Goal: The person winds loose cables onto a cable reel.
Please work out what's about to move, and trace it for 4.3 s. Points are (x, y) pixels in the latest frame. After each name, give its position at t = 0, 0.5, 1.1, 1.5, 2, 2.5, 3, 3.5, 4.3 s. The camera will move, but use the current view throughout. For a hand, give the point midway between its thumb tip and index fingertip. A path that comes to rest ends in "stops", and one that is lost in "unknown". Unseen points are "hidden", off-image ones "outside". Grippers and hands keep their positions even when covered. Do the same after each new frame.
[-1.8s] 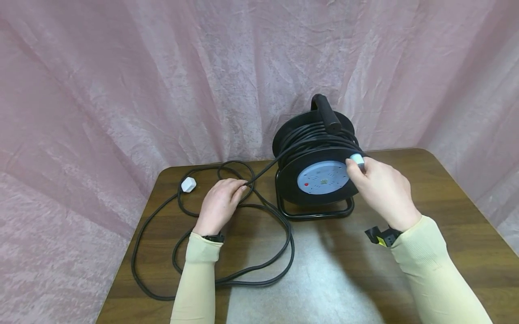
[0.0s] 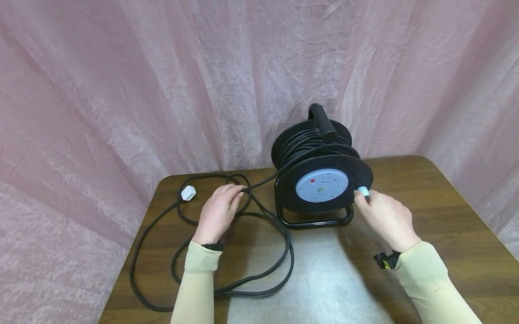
black cable with white plug: (245, 190) (245, 191) (247, 192) (247, 192) (248, 190) (252, 196) (255, 199) (253, 201) (250, 204)
left hand: (243, 191) (241, 192) (244, 193) (244, 192) (248, 192) (253, 197) (255, 204) unknown
right hand: (361, 201) (356, 205) (349, 211) (344, 214) (335, 218) (324, 222) (319, 223) (308, 223) (298, 222)

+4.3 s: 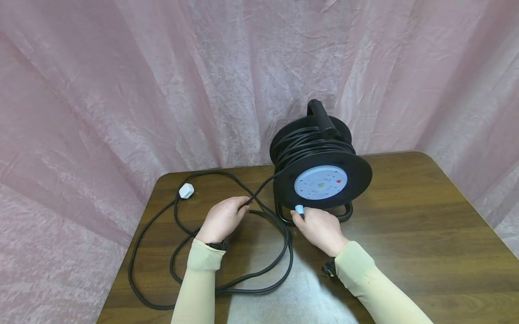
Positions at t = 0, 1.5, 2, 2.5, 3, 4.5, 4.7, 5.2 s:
right hand: (298, 219) (281, 208) (280, 202) (281, 198) (285, 193) (311, 177) (316, 175) (326, 172)

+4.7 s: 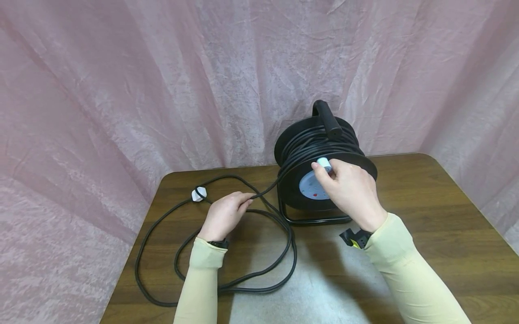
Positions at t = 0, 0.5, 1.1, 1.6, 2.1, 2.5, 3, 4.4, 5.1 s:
black cable with white plug: (252, 198) (252, 195) (249, 193) (249, 192) (250, 191) (248, 189) (248, 187) (249, 185) (254, 189)
left hand: (251, 198) (251, 195) (249, 192) (249, 191) (249, 188) (247, 186) (246, 184) (248, 182) (254, 187)
right hand: (321, 174) (332, 172) (342, 173) (352, 175) (362, 178) (367, 182) (369, 189) (363, 201) (355, 206)

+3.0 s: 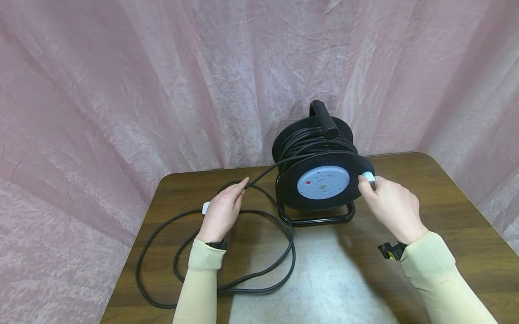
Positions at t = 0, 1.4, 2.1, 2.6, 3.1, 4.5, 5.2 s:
black cable with white plug: (246, 188) (247, 186) (252, 190) (256, 193) (253, 192) (252, 192) (249, 189)
left hand: (244, 185) (246, 182) (252, 187) (257, 190) (254, 192) (250, 190) (247, 188)
right hand: (366, 188) (360, 201) (352, 205) (347, 209) (334, 215) (324, 219) (316, 220)

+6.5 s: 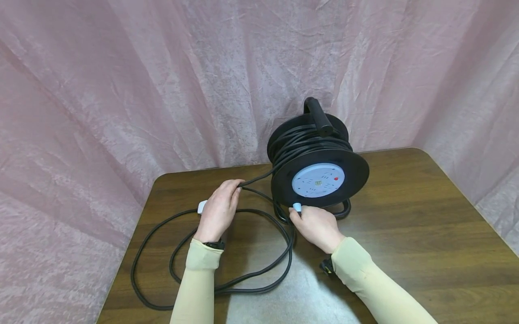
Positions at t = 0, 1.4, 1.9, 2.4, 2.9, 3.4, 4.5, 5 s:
black cable with white plug: (241, 185) (243, 187) (246, 187) (248, 188) (250, 191) stops
left hand: (241, 184) (244, 187) (248, 189) (249, 191) (252, 193) (255, 196) stops
right hand: (295, 218) (283, 213) (280, 210) (277, 207) (273, 200) (272, 193) (283, 181) (288, 177)

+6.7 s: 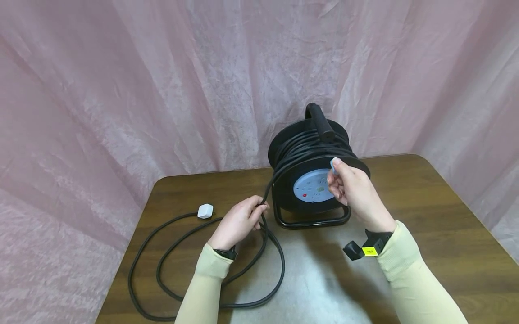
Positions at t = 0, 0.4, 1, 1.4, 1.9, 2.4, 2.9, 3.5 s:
left hand: (264, 209) (263, 208) (261, 207) (262, 207) (263, 208) (260, 206) (257, 203) (255, 201)
right hand: (328, 174) (334, 174) (341, 175) (346, 177) (352, 182) (353, 186) (354, 192) (351, 199)

